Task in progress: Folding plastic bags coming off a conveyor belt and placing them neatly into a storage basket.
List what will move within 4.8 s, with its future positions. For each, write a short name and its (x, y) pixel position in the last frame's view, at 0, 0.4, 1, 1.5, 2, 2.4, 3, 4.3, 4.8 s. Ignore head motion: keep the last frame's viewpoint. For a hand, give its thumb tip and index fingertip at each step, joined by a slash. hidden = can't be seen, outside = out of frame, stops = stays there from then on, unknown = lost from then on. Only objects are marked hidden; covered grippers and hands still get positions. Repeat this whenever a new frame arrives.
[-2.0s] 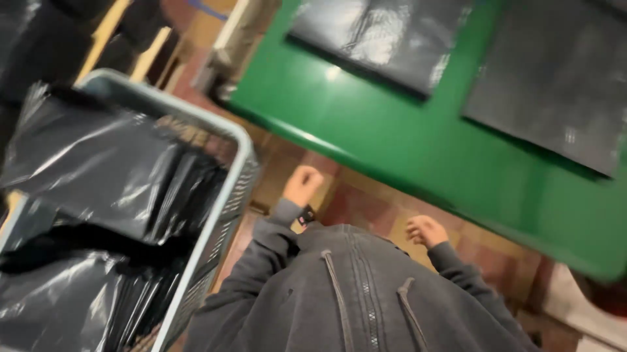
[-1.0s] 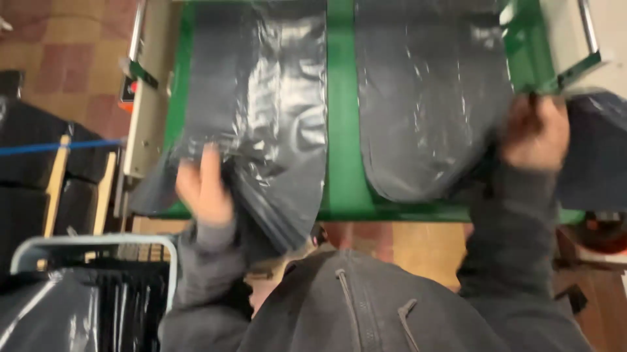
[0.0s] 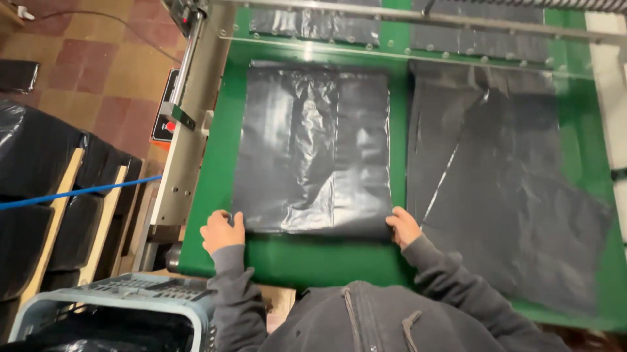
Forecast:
black plastic bag: (315, 152) (317, 153) (314, 154) (310, 175) (323, 197) (329, 220) (349, 243) (328, 250) (328, 250)
black plastic bag: (500, 186) (500, 186) (500, 186) (500, 186) (500, 186) (500, 186) (500, 186) (486, 188) (457, 166)
left hand: (241, 216)/(227, 217) (238, 208)/(232, 205) (330, 143)/(327, 131) (213, 122)/(248, 125) (266, 246)/(270, 220) (310, 284)/(301, 280) (308, 229)/(293, 231) (430, 171)/(424, 174) (425, 124)/(410, 126)
right hand: (386, 216)/(388, 213) (387, 194)/(395, 186) (363, 89)/(375, 77) (376, 205)/(364, 195) (377, 238)/(376, 235) (304, 285)/(296, 267) (375, 277)/(372, 276) outside (544, 98)/(570, 88)

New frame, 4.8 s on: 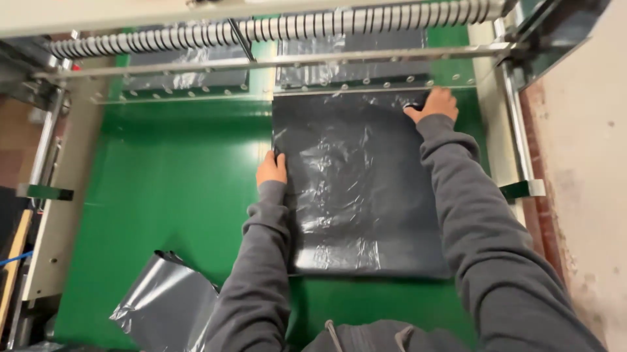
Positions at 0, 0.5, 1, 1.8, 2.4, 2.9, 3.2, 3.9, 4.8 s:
black plastic bag: (165, 305) (165, 305) (165, 305) (165, 305) (165, 305) (165, 305) (165, 305) (188, 297) outside
black plastic bag: (358, 184) (352, 176) (353, 216) (361, 230) (361, 254) (406, 260) (408, 263) (209, 273) outside
left hand: (283, 155)/(276, 157) (291, 157)/(277, 159) (281, 285)/(277, 277) (255, 205)/(300, 199) (305, 314)/(301, 299) (351, 235)/(352, 253) (368, 253)/(347, 239) (129, 291)/(116, 284) outside
right hand: (406, 110)/(432, 95) (405, 112)/(427, 104) (407, 141)/(411, 132) (414, 215)/(416, 214) (352, 332)/(347, 296) (430, 326)/(425, 324) (442, 308)/(430, 302) (226, 318)/(232, 307) outside

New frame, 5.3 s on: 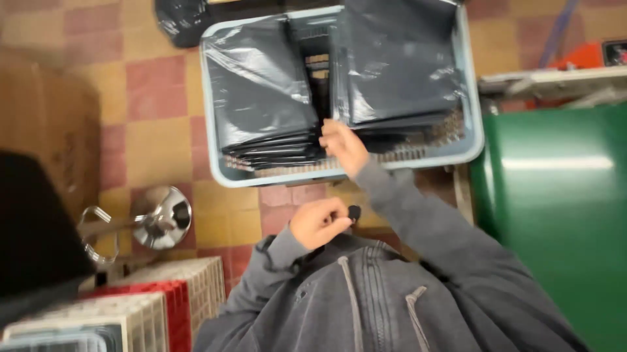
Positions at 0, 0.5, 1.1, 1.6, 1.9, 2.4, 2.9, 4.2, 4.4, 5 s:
black plastic bag: hidden outside (565, 231) outside outside outside outside (592, 238) (601, 246) (556, 260)
left hand: (349, 223)/(342, 222) (480, 257)/(477, 250) (501, 223)/(474, 214) (542, 326)/(561, 322) outside (552, 173)/(550, 153) (556, 182)/(564, 176) (575, 108)/(565, 130) (543, 204)/(566, 175) (573, 228)/(543, 242)
right hand: (331, 143)/(328, 127) outside outside outside outside (593, 313)/(599, 319) (591, 334)/(591, 337) (597, 319)/(617, 308) (586, 321)/(608, 308) (521, 294)/(521, 288)

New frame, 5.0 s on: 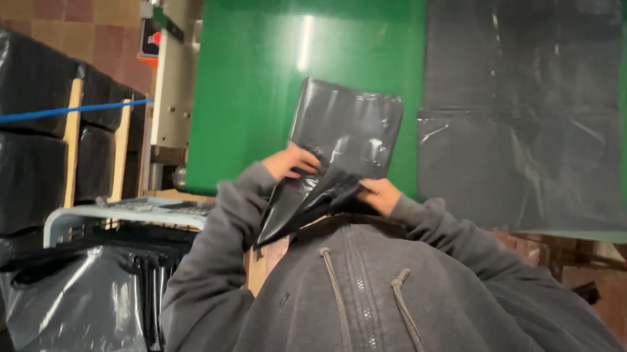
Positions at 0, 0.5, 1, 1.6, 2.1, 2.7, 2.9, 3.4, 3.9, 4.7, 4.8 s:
black plastic bag: (338, 152) (323, 153) (320, 147) stops
black plastic bag: (524, 117) (524, 117) (507, 116) (548, 105) (525, 52) (511, 59) (512, 58) (521, 68) (537, 115) (568, 142) (542, 146)
left hand: (299, 152)/(317, 164) (294, 153)/(277, 139) (459, 129)/(467, 91) (520, 129)/(520, 125) (434, 87)/(427, 93) (433, 141)/(418, 134) (524, 94)/(518, 70) (428, 38)/(460, 39) (453, 126)/(431, 107) (542, 151)/(529, 156) (521, 92)/(506, 132)
right hand: (362, 194)/(357, 192) (473, 155)/(479, 132) (560, 134)/(570, 104) (581, 130)/(580, 107) unknown

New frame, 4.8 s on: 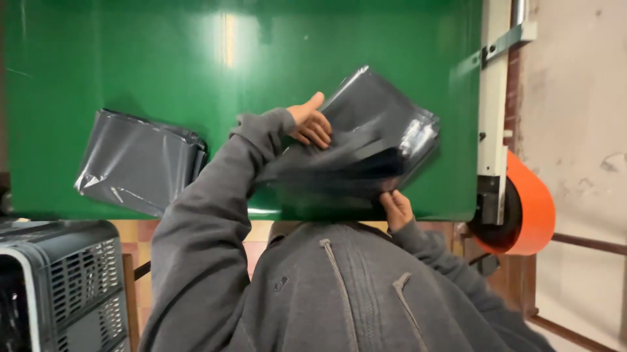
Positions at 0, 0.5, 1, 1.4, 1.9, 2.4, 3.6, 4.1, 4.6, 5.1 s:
black plastic bag: (140, 159) (140, 159) (140, 159) (146, 167) outside outside outside hidden hidden hidden
black plastic bag: (362, 142) (384, 128) (238, 175) (114, 182) outside outside outside hidden hidden hidden
black plastic bag: hidden hidden hidden hidden hidden hidden (76, 122) (82, 188) (30, 179) (111, 58)
black plastic bag: hidden hidden hidden hidden hidden hidden (319, 95) (341, 146) (354, 85) (392, 90)
left hand: (319, 93)/(330, 131) (337, 110)/(324, 101) (167, 185)/(168, 172) (105, 153)/(83, 143) outside outside (123, 251)/(134, 247) (79, 278)/(93, 269) outside/(2, 221) (50, 127)/(12, 116)
right hand: (384, 196)/(381, 190) (407, 171)/(408, 174) (311, 170)/(308, 161) (180, 187)/(182, 170) (81, 204)/(54, 198) outside (319, 225)/(316, 219) (340, 272)/(345, 262) (368, 138)/(362, 111) (229, 117)/(237, 109)

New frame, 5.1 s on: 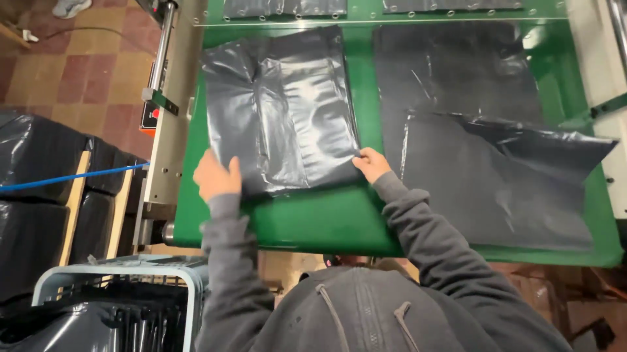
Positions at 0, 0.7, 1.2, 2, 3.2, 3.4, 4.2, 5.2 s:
black plastic bag: (282, 112) (295, 123) (295, 126) (297, 162) (297, 191) (312, 207) (299, 214) (299, 214)
black plastic bag: (480, 142) (480, 142) (480, 142) (480, 142) (480, 142) (480, 142) (444, 151) (426, 129)
left hand: (236, 162)/(212, 152) (235, 190)/(234, 181) (339, 134)/(329, 110) (206, 137)/(226, 134) (289, 257)/(282, 255) (276, 192)/(291, 214) (399, 189)/(393, 169) (404, 181)/(394, 175)
right hand: (351, 162)/(356, 156) (365, 143)/(371, 135) (342, 63)/(348, 34) (361, 184)/(352, 181) (288, 254)/(281, 234) (331, 250)/(328, 250) (539, 149)/(556, 117) (494, 38)/(502, 17)

